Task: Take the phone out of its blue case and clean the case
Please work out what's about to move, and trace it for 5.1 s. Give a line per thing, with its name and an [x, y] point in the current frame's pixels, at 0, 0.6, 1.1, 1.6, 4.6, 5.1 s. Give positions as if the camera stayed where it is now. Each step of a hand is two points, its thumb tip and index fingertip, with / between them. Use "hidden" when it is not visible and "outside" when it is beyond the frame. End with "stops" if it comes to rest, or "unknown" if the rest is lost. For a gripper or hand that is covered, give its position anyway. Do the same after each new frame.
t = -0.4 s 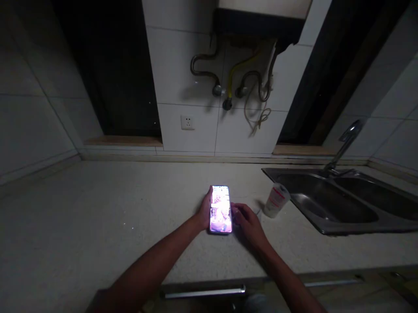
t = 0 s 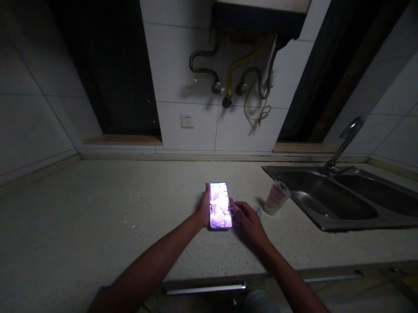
white smartphone with black screen: [220, 206] [220, 204] [226, 201] [226, 199] [230, 198] [235, 199]
blue phone case: hidden [221, 206] [226, 202] [226, 200] [235, 199] [239, 201]
left hand: [208, 185]/[228, 196] [208, 184]/[227, 193] [225, 191]/[225, 199] [221, 187]/[225, 197] [240, 226]/[221, 187] [240, 227]/[227, 188]
right hand: [235, 207]/[231, 207] [231, 210]/[227, 212] [238, 204]/[230, 208] [237, 205]/[230, 205] [238, 212]/[233, 208] [236, 218]/[232, 202]

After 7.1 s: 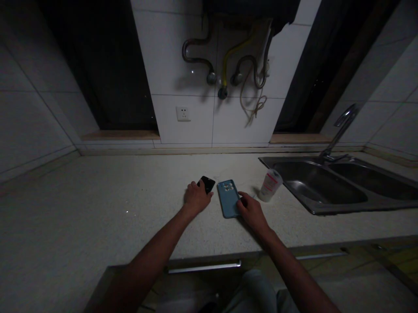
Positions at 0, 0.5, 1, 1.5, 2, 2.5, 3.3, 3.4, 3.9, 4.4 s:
white and pink squeeze tube: [270, 185] [270, 185] [270, 185] [271, 183] [267, 185] [253, 191] [254, 196] [255, 197] [273, 188] [283, 188]
left hand: [211, 192]/[201, 182] [210, 193]/[198, 187] [217, 188]/[211, 178] [235, 209]/[232, 208] [238, 201]/[237, 192] [244, 201]/[238, 193] [242, 202]/[242, 199] [242, 203]/[243, 199] [241, 205]/[242, 190] [250, 212]/[250, 205]
right hand: [238, 200]/[236, 193] [237, 204]/[234, 197] [241, 196]/[237, 191] [271, 186]/[274, 182] [261, 188]/[262, 185] [255, 196]/[248, 187] [257, 195]/[252, 193] [258, 195]/[253, 193] [284, 184]/[280, 183] [294, 188]/[285, 186]

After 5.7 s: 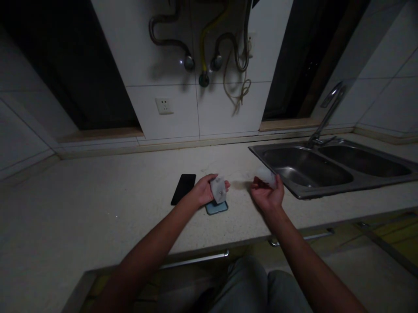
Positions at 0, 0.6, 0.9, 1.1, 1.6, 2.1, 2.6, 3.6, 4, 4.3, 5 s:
white and pink squeeze tube: [265, 177] [265, 177] [266, 179] [265, 179] [264, 178] [265, 178] [263, 178] [240, 161] [237, 166] [241, 167] [238, 170]
left hand: [216, 176]/[223, 178] [214, 172]/[221, 173] [221, 190]/[219, 178] [220, 193]/[221, 180] [218, 185]/[223, 178] [223, 182]/[225, 173] [230, 180]/[220, 181] [216, 178]/[224, 177] [217, 178]/[224, 177] [222, 183]/[226, 176] [219, 179]/[224, 174]
right hand: [276, 175]/[268, 174] [275, 175]/[268, 175] [276, 175]/[268, 175] [275, 175]/[268, 175] [275, 175]/[268, 175] [274, 176]/[268, 175] [274, 174]/[267, 174] [239, 158]/[239, 157] [233, 165]/[235, 163] [234, 166]/[236, 165] [228, 171]/[231, 168]

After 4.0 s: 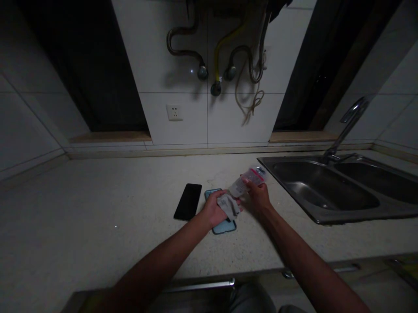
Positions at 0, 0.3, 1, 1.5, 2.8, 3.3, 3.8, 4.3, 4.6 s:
white and pink squeeze tube: [248, 181] [253, 182] [249, 186] [257, 180] [254, 188] [264, 181] [267, 188] stops
small grey cleaning cloth: [229, 205] [229, 206] [229, 204] [221, 199] [228, 204] [212, 190] [214, 189] [220, 191] [223, 196]
left hand: [225, 192]/[233, 192] [231, 198]/[236, 191] [228, 193]/[234, 189] [219, 190]/[223, 190] [227, 191]/[232, 192] [211, 181]/[214, 186] [210, 177]/[216, 182] [216, 176]/[223, 180] [220, 177]/[224, 185]
right hand: [244, 180]/[245, 177] [245, 181]/[247, 180] [239, 186]/[242, 183] [261, 174]/[260, 173] [243, 187]/[244, 184] [258, 180]/[263, 178] [277, 180]/[293, 175] [226, 193]/[230, 180] [227, 192]/[229, 195]

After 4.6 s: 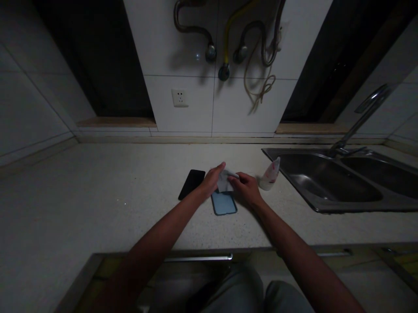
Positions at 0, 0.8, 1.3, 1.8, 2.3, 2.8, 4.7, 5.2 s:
blue phone case: [223, 198] [230, 205] [236, 207] [245, 196] [226, 190] [230, 193] stops
small grey cleaning cloth: [226, 181] [228, 182] [233, 183] [242, 171] [236, 178] [229, 175] [234, 176] [233, 182]
left hand: [224, 163]/[227, 171] [216, 180]/[219, 178] [225, 182]/[225, 181] [240, 182]/[240, 178] [222, 171]/[232, 173] [226, 173]/[234, 176] [227, 171]/[231, 177] [226, 172]/[230, 177]
right hand: [230, 177]/[232, 180] [233, 177]/[232, 178] [234, 176]/[235, 179] [240, 172]/[239, 174] [239, 174]/[240, 179] [233, 184]/[229, 179] [241, 177]/[238, 177] [229, 171]/[227, 172]

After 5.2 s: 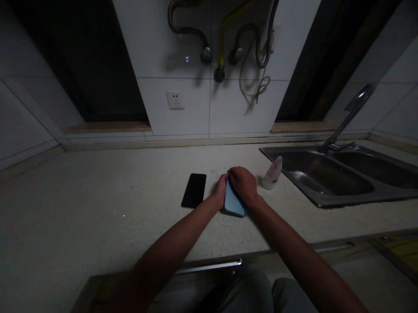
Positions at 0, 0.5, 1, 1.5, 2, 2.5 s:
small grey cleaning cloth: [236, 184] [235, 191] [234, 199] [236, 179] [245, 177] [244, 186]
right hand: [232, 173]/[230, 174] [228, 189]/[221, 187] [237, 209]/[234, 211] [238, 185]/[235, 185] [256, 172]/[252, 167] [246, 173]/[243, 169]

